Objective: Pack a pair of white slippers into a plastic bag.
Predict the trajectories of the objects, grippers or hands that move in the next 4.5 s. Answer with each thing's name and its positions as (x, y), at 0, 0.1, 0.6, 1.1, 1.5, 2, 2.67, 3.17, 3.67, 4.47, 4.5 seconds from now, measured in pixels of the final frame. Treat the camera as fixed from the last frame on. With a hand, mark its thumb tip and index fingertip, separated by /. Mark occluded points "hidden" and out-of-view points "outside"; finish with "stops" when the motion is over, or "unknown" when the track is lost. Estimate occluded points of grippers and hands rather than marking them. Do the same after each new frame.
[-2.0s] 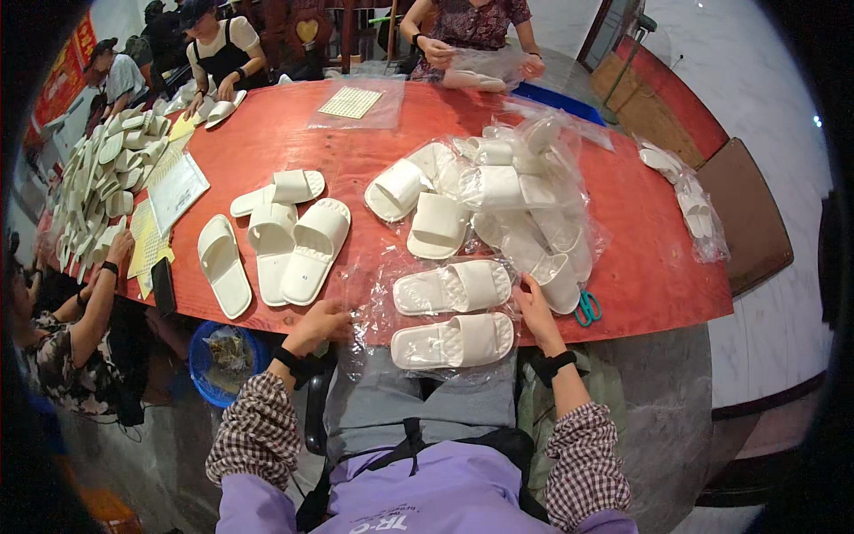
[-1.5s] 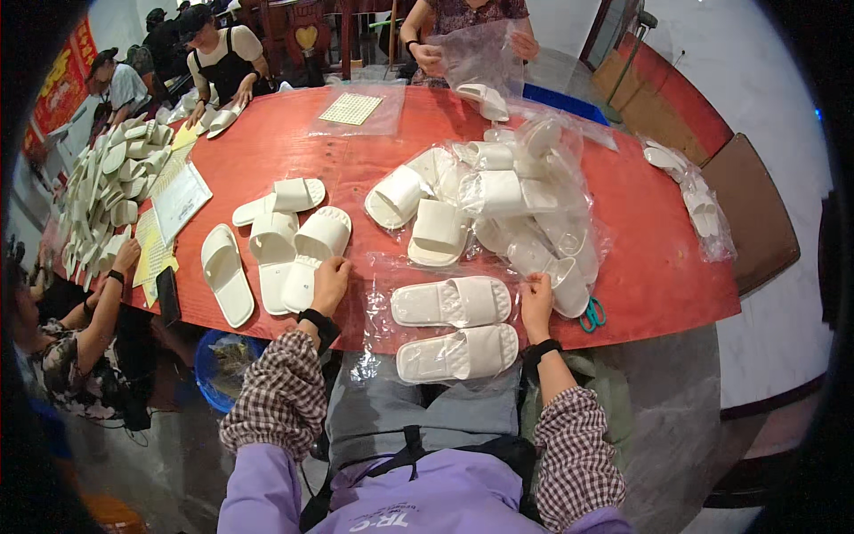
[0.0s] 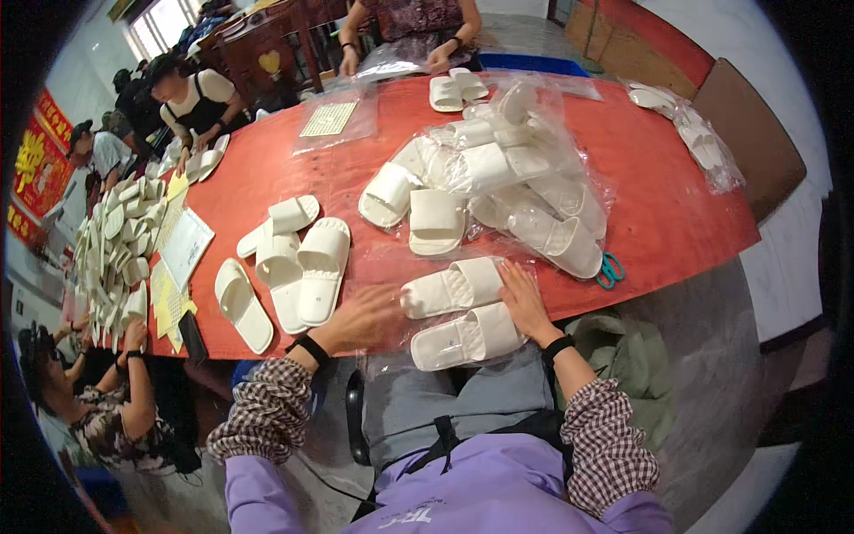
pair of white slippers: (462, 312) (467, 312) (459, 314) (365, 327) (297, 278) stops
clear plastic bag: (443, 314) (449, 311) (442, 311) (437, 319) (435, 319) (442, 316) (440, 331) (444, 335) (442, 328) stops
left hand: (394, 326)/(408, 308) (418, 346)/(441, 326) (461, 335)/(461, 326) (361, 346)/(373, 326) (299, 295)/(299, 281) (418, 313)/(421, 285) (402, 335)/(403, 306) (409, 332)/(403, 297) (425, 329)/(423, 301) (417, 332)/(412, 293) (417, 333)/(412, 293)
right hand: (501, 290)/(500, 264) (501, 292)/(501, 266) (495, 308)/(501, 274) (492, 314)/(498, 275) (489, 316)/(495, 275) (483, 321)/(486, 278) (484, 288)/(486, 256) (487, 292)/(487, 260) (484, 294)/(487, 258) (490, 308)/(490, 268) (492, 314)/(490, 276)

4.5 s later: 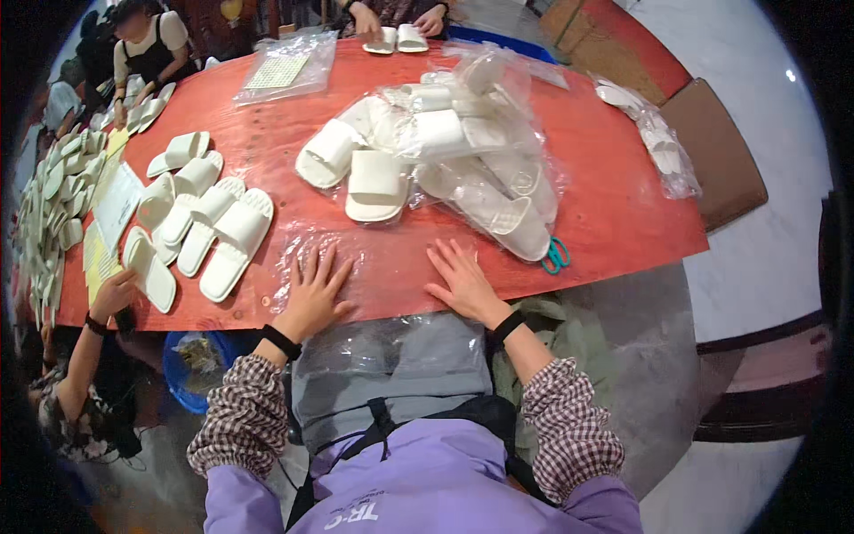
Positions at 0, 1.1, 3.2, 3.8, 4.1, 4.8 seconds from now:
pair of white slippers: (496, 202) (410, 296) (400, 292) (393, 295) (294, 288) (392, 271)
clear plastic bag: (380, 299) (335, 285) hidden hidden hidden hidden
clear plastic bag: (499, 199) (411, 292) (384, 292) (384, 288) (400, 302) (378, 275)
left hand: (352, 304)/(349, 261) (352, 291)/(363, 259) (309, 301)/(321, 283) (399, 314)/(416, 302) (291, 299)/(304, 282) (413, 306)/(411, 274)
right hand: (432, 289)/(433, 249) (414, 364)/(407, 355) (440, 285)/(446, 245) (433, 293)/(442, 248) (418, 312)/(429, 259) (419, 304)/(426, 258)

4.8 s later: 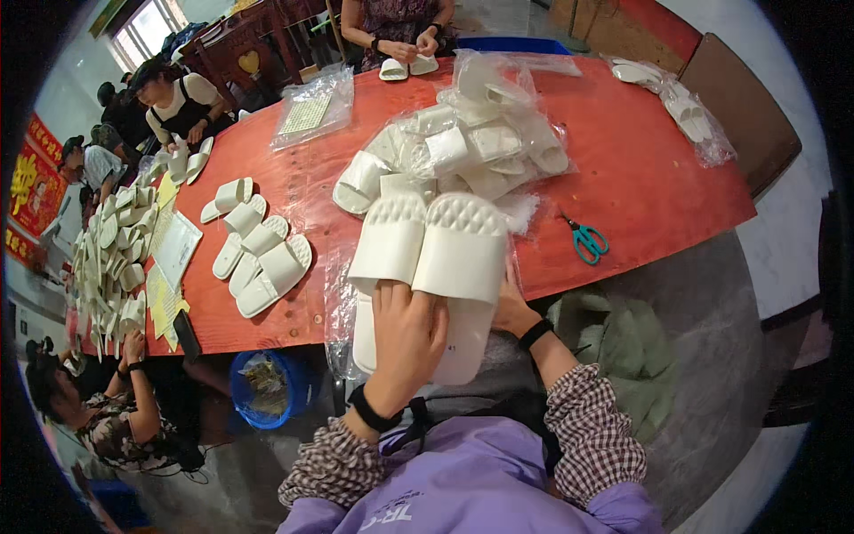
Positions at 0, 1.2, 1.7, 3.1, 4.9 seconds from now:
pair of white slippers: (427, 280) (423, 300) stops
teal-handled scissors: (584, 239) (590, 244) (464, 359) (591, 241) (591, 241)
left hand: (438, 308)/(433, 279) (419, 344)/(423, 326) (413, 335)/(409, 330) (214, 383)/(223, 382) (256, 361)/(259, 359)
right hand: (463, 311)/(464, 266) (598, 257)/(602, 239) (474, 369)/(480, 363) (544, 225)/(542, 219) (737, 246)/(724, 223)

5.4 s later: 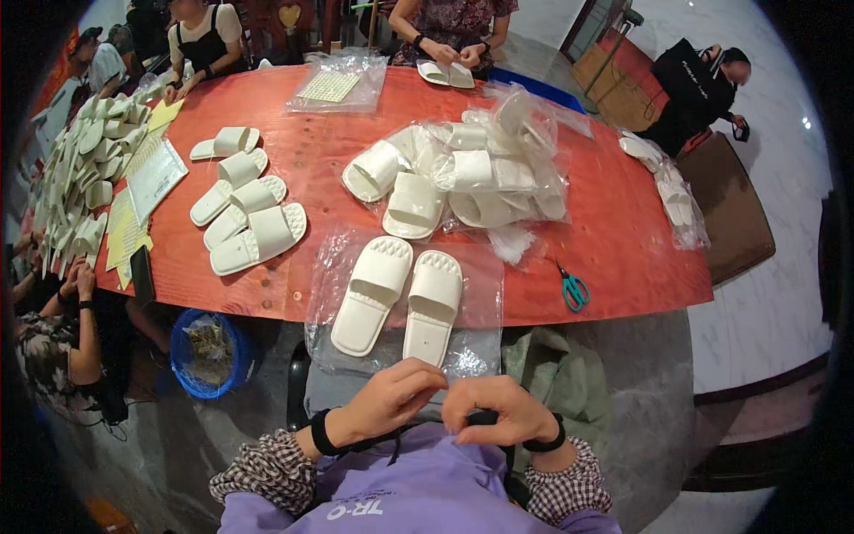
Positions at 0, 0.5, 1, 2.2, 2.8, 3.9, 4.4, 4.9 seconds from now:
thin plastic tag fastener: hidden hidden hidden (469, 251) (390, 239) (412, 258) (423, 251) (419, 256)
left hand: (430, 397)/(445, 381) (376, 382)/(374, 378) (363, 380)/(357, 375) (393, 321)/(392, 310) (396, 324)/(388, 296) (409, 264)/(417, 249) (413, 257)/(416, 251) (411, 261)/(415, 257)
right hand: (458, 441)/(462, 426) (515, 367)/(509, 369) (432, 343)/(431, 319) (467, 257)/(470, 250) (391, 239)/(388, 236) (417, 263)/(414, 257) (437, 255)/(439, 243) (429, 257)/(428, 254)

